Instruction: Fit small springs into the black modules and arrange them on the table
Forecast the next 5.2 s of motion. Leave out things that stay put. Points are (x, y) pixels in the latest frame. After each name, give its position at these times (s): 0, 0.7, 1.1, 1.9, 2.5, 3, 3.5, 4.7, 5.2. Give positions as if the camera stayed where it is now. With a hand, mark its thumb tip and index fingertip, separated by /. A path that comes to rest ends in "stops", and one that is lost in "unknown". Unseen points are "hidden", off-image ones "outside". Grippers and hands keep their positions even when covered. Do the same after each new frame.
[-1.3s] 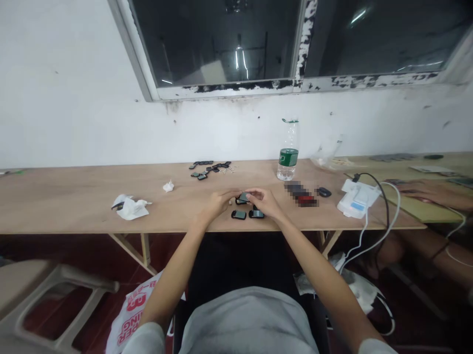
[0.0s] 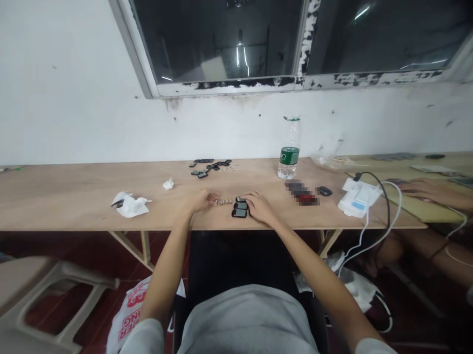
black module with grey face: (241, 200) (245, 200) (246, 200) (243, 193) (243, 193) (244, 193) (245, 191) (245, 199) (243, 200)
left hand: (217, 205)/(219, 198) (220, 205)/(221, 199) (222, 202)/(222, 199) (233, 195)/(239, 192) (234, 195)/(241, 191) (230, 196)/(242, 192) (231, 196)/(243, 192) (211, 197)/(216, 192) (215, 204)/(217, 196)
right hand: (248, 200)/(239, 200) (251, 203)/(245, 203) (249, 203)/(246, 200) (244, 194)/(245, 191) (243, 194)/(244, 190) (242, 193)/(244, 190) (244, 191)/(246, 189) (249, 199)/(243, 198) (250, 198)/(244, 197)

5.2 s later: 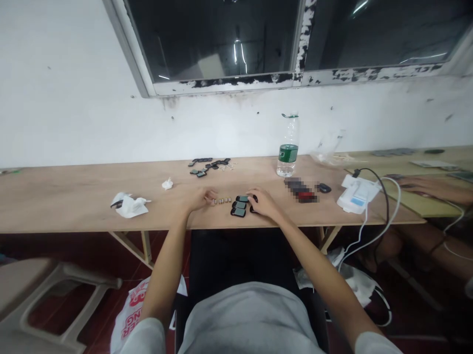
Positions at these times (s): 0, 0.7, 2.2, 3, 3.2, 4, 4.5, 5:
black module with grey face: (256, 198) (256, 198) (256, 198) (260, 196) (260, 194) (246, 193) (246, 193) (245, 200)
left hand: (214, 203)/(216, 195) (212, 193)/(215, 194) (214, 194)/(217, 197) (217, 204)/(216, 201) (217, 201)/(215, 200) (238, 193)/(243, 190) (239, 193)/(244, 190) (244, 205)/(240, 196)
right hand: (249, 197)/(243, 195) (268, 191)/(265, 191) (264, 195)/(259, 195) (262, 195)/(262, 197) (263, 196)/(264, 194) (246, 193)/(244, 189) (245, 193)/(244, 190) (246, 201)/(242, 196)

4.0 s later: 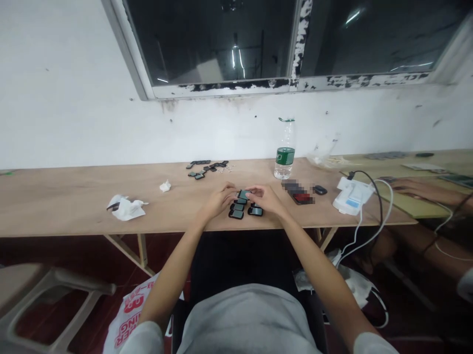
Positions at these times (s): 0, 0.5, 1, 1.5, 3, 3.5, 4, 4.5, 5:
black module with grey face: (244, 195) (244, 195) (244, 202) (258, 189) (255, 196) stops
black module with grey face: (258, 204) (258, 204) (258, 204) (258, 204) (257, 204) (257, 198) (247, 195) (244, 194) (243, 196)
left hand: (236, 196)/(242, 192) (237, 195)/(242, 192) (242, 207)/(239, 198) (229, 197)/(228, 193) (215, 207)/(215, 203) (216, 204)/(213, 203) (237, 195)/(237, 193) (240, 197)/(242, 193) (241, 199)/(240, 194)
right hand: (244, 195)/(243, 191) (243, 195)/(242, 192) (244, 203)/(240, 198) (260, 190)/(261, 187) (257, 205)/(262, 207) (257, 199)/(261, 197) (246, 194)/(248, 193) (242, 193)/(245, 193) (242, 195)/(243, 194)

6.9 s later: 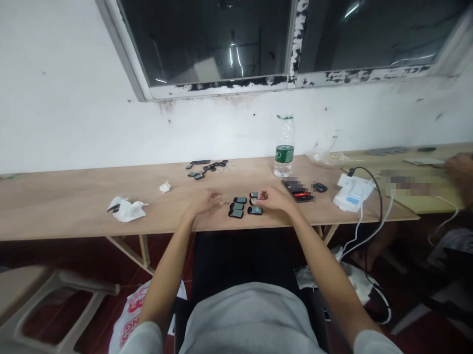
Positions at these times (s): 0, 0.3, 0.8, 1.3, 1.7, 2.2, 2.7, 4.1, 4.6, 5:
black module with grey face: (255, 210) (255, 209) (255, 209) (255, 207) (253, 204) (253, 199) (247, 195) (260, 208) (259, 207) (257, 204)
left hand: (224, 203)/(221, 197) (224, 207)/(222, 202) (221, 207)/(220, 201) (221, 207)/(222, 202) (222, 205)/(224, 200) (222, 203)/(221, 197) (241, 197)/(243, 194) (227, 195)/(224, 193) (223, 204)/(219, 198) (226, 203)/(220, 202)
right hand: (254, 204)/(260, 203) (254, 211)/(257, 210) (256, 215)/(259, 209) (256, 213)/(255, 206) (253, 204)/(249, 202) (254, 198)/(252, 196) (247, 193)/(247, 192) (259, 209)/(262, 206) (260, 211)/(258, 206) (252, 207)/(250, 206)

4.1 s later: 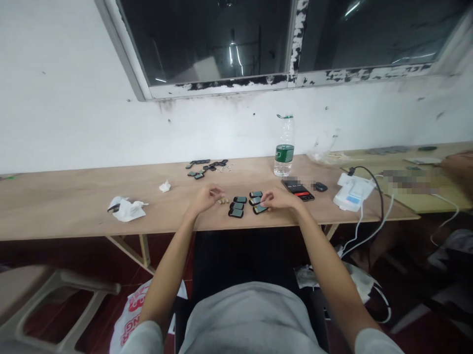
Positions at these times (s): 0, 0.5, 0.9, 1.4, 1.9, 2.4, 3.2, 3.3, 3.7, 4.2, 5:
black module with grey face: (236, 212) (236, 212) (236, 212) (234, 213) (239, 213) (243, 211) (244, 198) (243, 197) (241, 194) (242, 193) (238, 207)
left hand: (227, 194)/(224, 193) (223, 204)/(219, 198) (226, 202)/(220, 202) (227, 202)/(223, 204) (225, 203)/(222, 203) (220, 204)/(219, 202) (232, 201)/(231, 199) (236, 201)/(235, 198) (236, 197)/(240, 193) (238, 195)/(238, 191) (237, 215)/(239, 205)
right hand: (259, 208)/(262, 206) (260, 211)/(258, 206) (252, 207)/(250, 206) (237, 222)/(234, 223) (244, 216)/(239, 214) (244, 220)/(243, 212) (241, 200)/(237, 195) (240, 198)/(238, 194) (238, 193)/(239, 192) (240, 192)/(240, 190) (241, 199)/(237, 201)

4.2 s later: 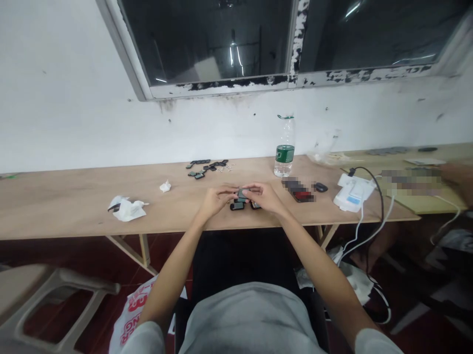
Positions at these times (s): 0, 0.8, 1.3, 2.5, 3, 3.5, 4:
black module with grey face: (237, 206) (237, 206) (237, 206) (238, 206) (241, 204) (239, 199) (240, 195)
black module with grey face: (242, 193) (238, 207) (236, 213) stops
left hand: (239, 195)/(239, 191) (237, 215)/(240, 205) (234, 220)/(233, 214) (230, 204)/(230, 200) (228, 205)/(229, 202) (230, 196)/(231, 193) (234, 194)/(237, 193)
right hand: (240, 192)/(241, 190) (242, 199)/(237, 201) (243, 207)/(237, 208) (243, 209)/(243, 208) (244, 209)/(240, 202) (241, 201)/(236, 198) (239, 195)/(239, 192)

